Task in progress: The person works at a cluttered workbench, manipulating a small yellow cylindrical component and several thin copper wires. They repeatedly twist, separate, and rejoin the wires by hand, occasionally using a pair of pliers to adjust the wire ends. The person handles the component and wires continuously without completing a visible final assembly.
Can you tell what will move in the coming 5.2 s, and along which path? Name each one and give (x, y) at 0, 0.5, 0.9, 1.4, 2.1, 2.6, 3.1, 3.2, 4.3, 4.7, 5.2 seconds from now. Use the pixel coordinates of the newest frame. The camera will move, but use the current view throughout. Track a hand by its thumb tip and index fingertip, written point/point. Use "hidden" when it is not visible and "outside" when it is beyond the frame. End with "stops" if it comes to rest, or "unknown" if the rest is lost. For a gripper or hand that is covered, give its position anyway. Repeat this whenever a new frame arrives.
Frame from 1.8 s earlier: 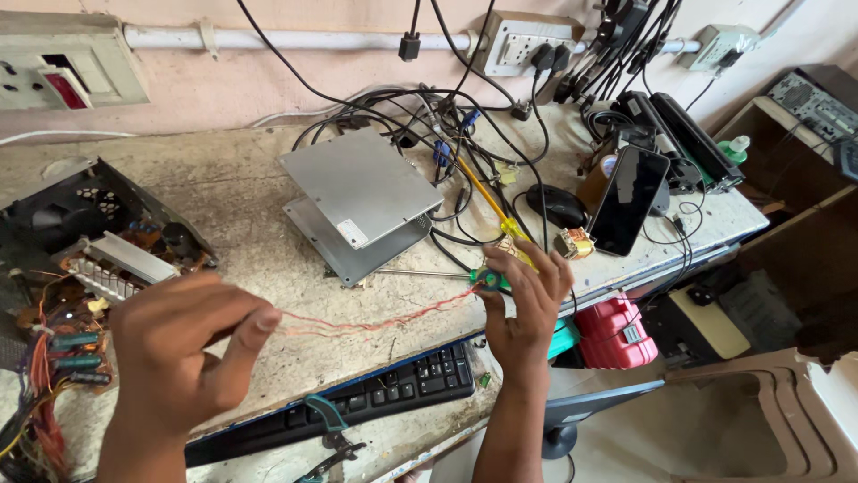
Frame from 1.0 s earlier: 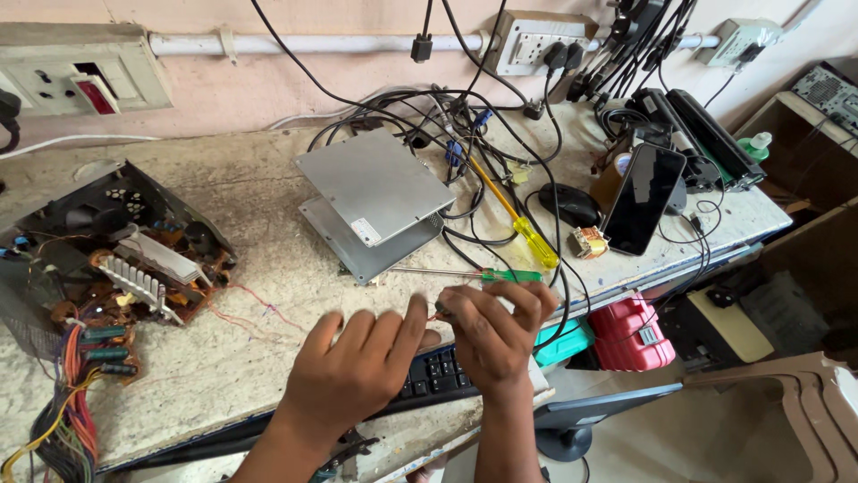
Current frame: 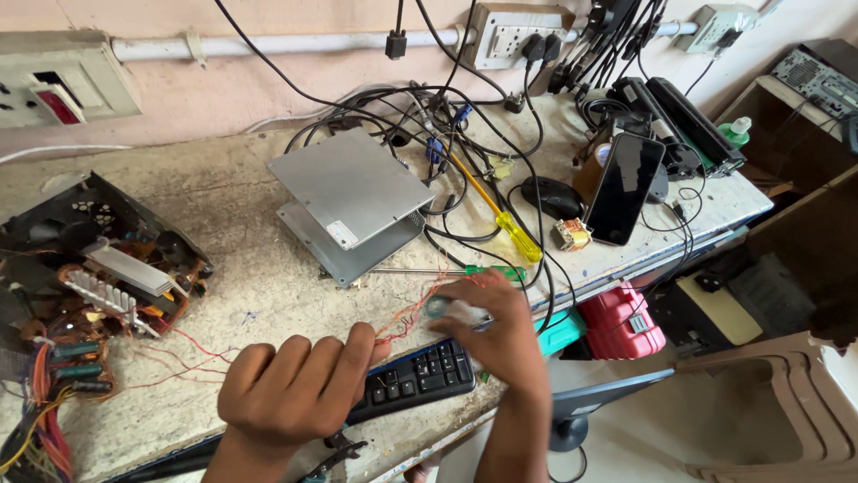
bunch of thin copper wires: (391, 330) (407, 365) (487, 405) (538, 445) (449, 377) (271, 398) outside (124, 457) (233, 467) outside (264, 434)
small green-yellow ring core: (437, 307) (377, 298) stops
left hand: (377, 336)/(355, 324) (387, 369)/(375, 348) (451, 439)/(459, 412) outside/(499, 433) (436, 403)/(427, 385) (291, 443)/(327, 455) outside outside outside outside outside/(266, 437)
right hand: (435, 327)/(440, 294) (523, 299)/(483, 258) (572, 297)/(528, 282) (617, 364)/(540, 321) (489, 325)/(422, 276) (391, 481)/(355, 389) outside/(298, 477) (325, 461)/(312, 454) (346, 431)/(349, 421) (325, 476)/(326, 473) (331, 438)/(332, 444)

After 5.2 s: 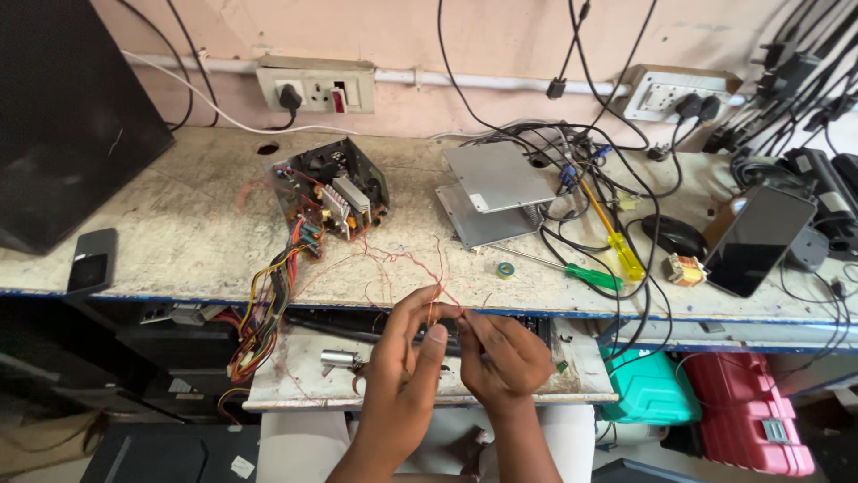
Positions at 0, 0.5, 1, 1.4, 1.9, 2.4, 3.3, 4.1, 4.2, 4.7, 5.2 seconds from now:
bunch of thin copper wires: (437, 288) (552, 275) (493, 325) (485, 352) (488, 387) (464, 355) (551, 307) (476, 320) (492, 323) (491, 347) (461, 336)
left hand: (438, 331)/(436, 293) (348, 341)/(348, 341) (447, 370)/(484, 342) (463, 355)/(486, 325) (484, 380)/(495, 358) (472, 364)/(473, 358) (337, 306)/(359, 295) (442, 337)/(443, 350) (458, 346)/(458, 360) (476, 355)/(473, 349) (456, 347)/(473, 318)
right hand: (468, 315)/(471, 311) (551, 287)/(551, 287) (503, 335)/(508, 322) (496, 353)/(484, 344) (467, 367)/(483, 357) (446, 372)/(436, 350) (704, 356)/(681, 351) (509, 305)/(479, 305) (522, 302)/(490, 300) (514, 310)/(497, 337) (461, 342)/(446, 357)

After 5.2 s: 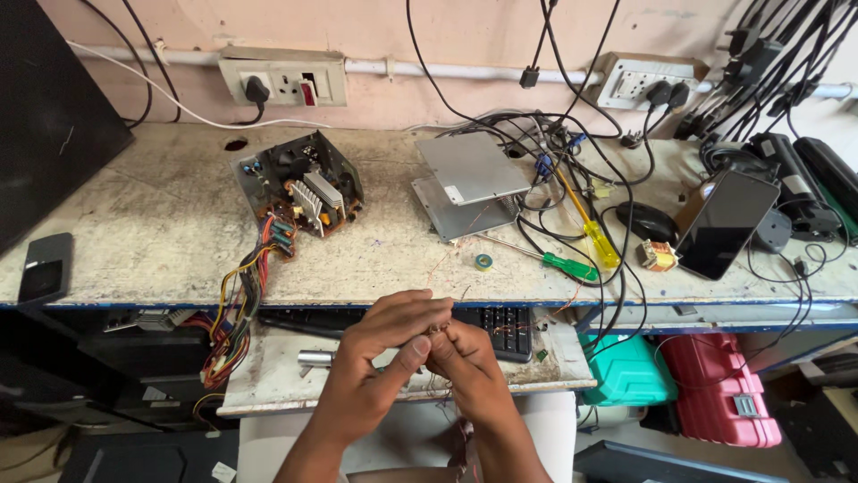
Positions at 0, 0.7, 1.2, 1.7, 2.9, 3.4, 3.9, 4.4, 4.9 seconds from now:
bunch of thin copper wires: (436, 333) (420, 334) (411, 341) (361, 394) (334, 324) (345, 323) (346, 361) (358, 355) (361, 355)
left hand: (429, 344)/(446, 314) (407, 322)/(416, 306) (412, 329)/(416, 320) (332, 367)/(339, 329) (143, 220)/(187, 210) (117, 241)/(149, 219) (247, 268)/(283, 263) (326, 271)/(348, 281) (320, 240)/(339, 238)
right hand: (437, 338)/(423, 354) (417, 331)/(398, 332) (397, 344)/(384, 351) (370, 418)/(358, 393) (399, 372)/(383, 360) (437, 366)/(418, 366) (394, 377)/(371, 353) (374, 364)/(372, 358) (372, 383)/(371, 408)

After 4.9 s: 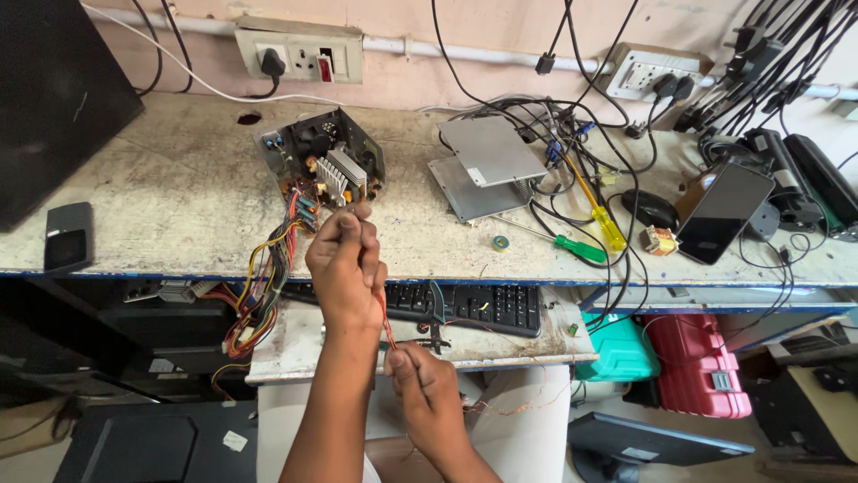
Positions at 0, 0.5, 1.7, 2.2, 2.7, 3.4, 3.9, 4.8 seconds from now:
bunch of thin copper wires: (387, 326) (412, 309) (432, 310) (469, 274) (526, 292) (502, 310) (499, 313) (491, 284)
left hand: (350, 215)/(367, 214) (411, 201)/(417, 208) (411, 195)/(409, 198) (387, 206)/(397, 206) (326, 191)/(290, 166) (483, 323)/(494, 301) (450, 324)/(468, 310) (484, 296)/(477, 315)
right hand: (397, 353)/(394, 377) (419, 339)/(408, 350) (453, 353)/(436, 357) (541, 316)/(539, 307) (561, 312)/(562, 304) (513, 344)/(518, 298) (518, 334)/(520, 311) (509, 279)/(501, 280)

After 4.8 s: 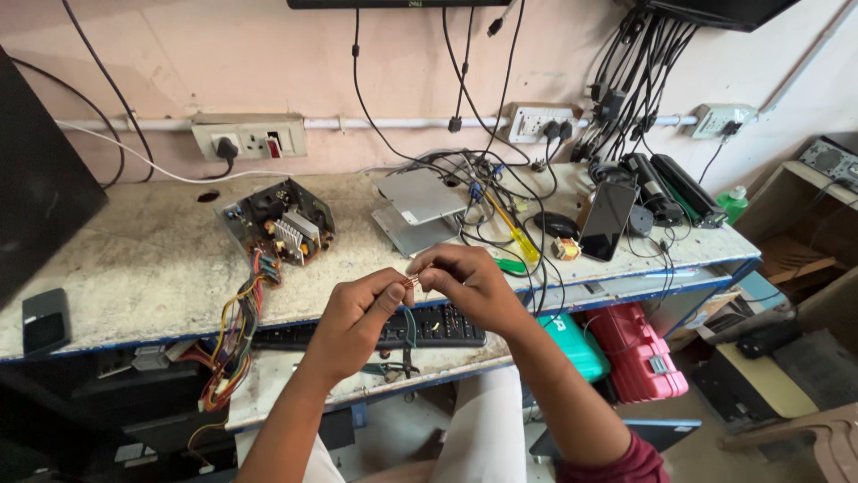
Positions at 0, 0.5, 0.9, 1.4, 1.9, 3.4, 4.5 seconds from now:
bunch of thin copper wires: (412, 282) (412, 282) (399, 282) (381, 324) (358, 305) (364, 321) (379, 307)
left hand: (403, 287)/(405, 307) (412, 286)/(399, 291) (384, 256)/(411, 257) (358, 231)/(372, 253) (304, 187)/(321, 210) (255, 217)/(286, 227) (161, 353)/(243, 346)
right hand: (425, 276)/(421, 280) (422, 277)/(423, 273) (417, 276)/(407, 272) (370, 341)/(359, 336) (377, 350)/(364, 330) (388, 354)/(377, 366) (428, 260)/(464, 282)

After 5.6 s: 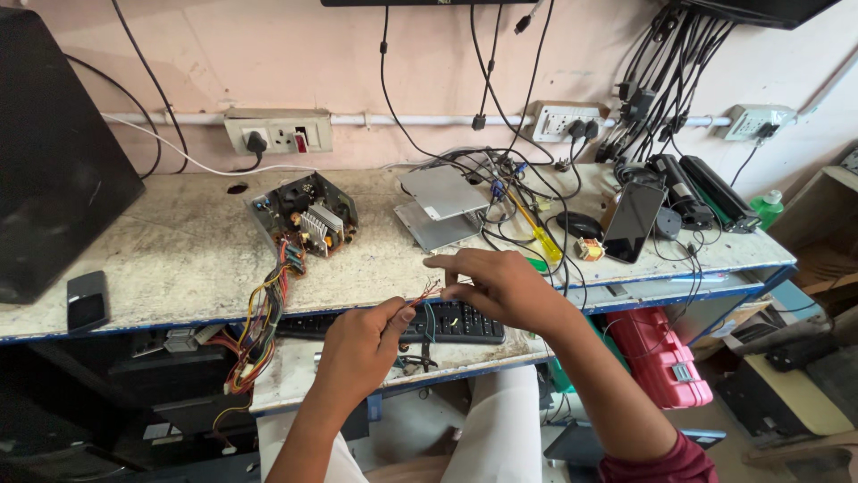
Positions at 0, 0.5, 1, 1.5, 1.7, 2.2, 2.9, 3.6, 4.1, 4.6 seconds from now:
bunch of thin copper wires: (422, 295) (425, 308) (415, 260) (397, 272) (390, 287) (380, 307) (376, 326) (378, 349) (382, 335) (384, 385)
left hand: (410, 309)/(405, 317) (419, 319)/(412, 325) (391, 275)/(396, 279) (379, 269)/(396, 256) (365, 262)/(390, 251) (350, 245)/(373, 269) (291, 237)/(320, 266) (320, 237)/(337, 273) (315, 235)/(338, 261) (324, 259)/(343, 261)
right hand: (447, 299)/(427, 262) (459, 305)/(437, 293) (457, 271)/(437, 245) (415, 277)/(413, 268) (399, 289)/(395, 280) (381, 321)/(369, 313) (407, 331)/(404, 362) (395, 371)/(405, 400) (410, 370)/(409, 390) (409, 416)/(411, 440)

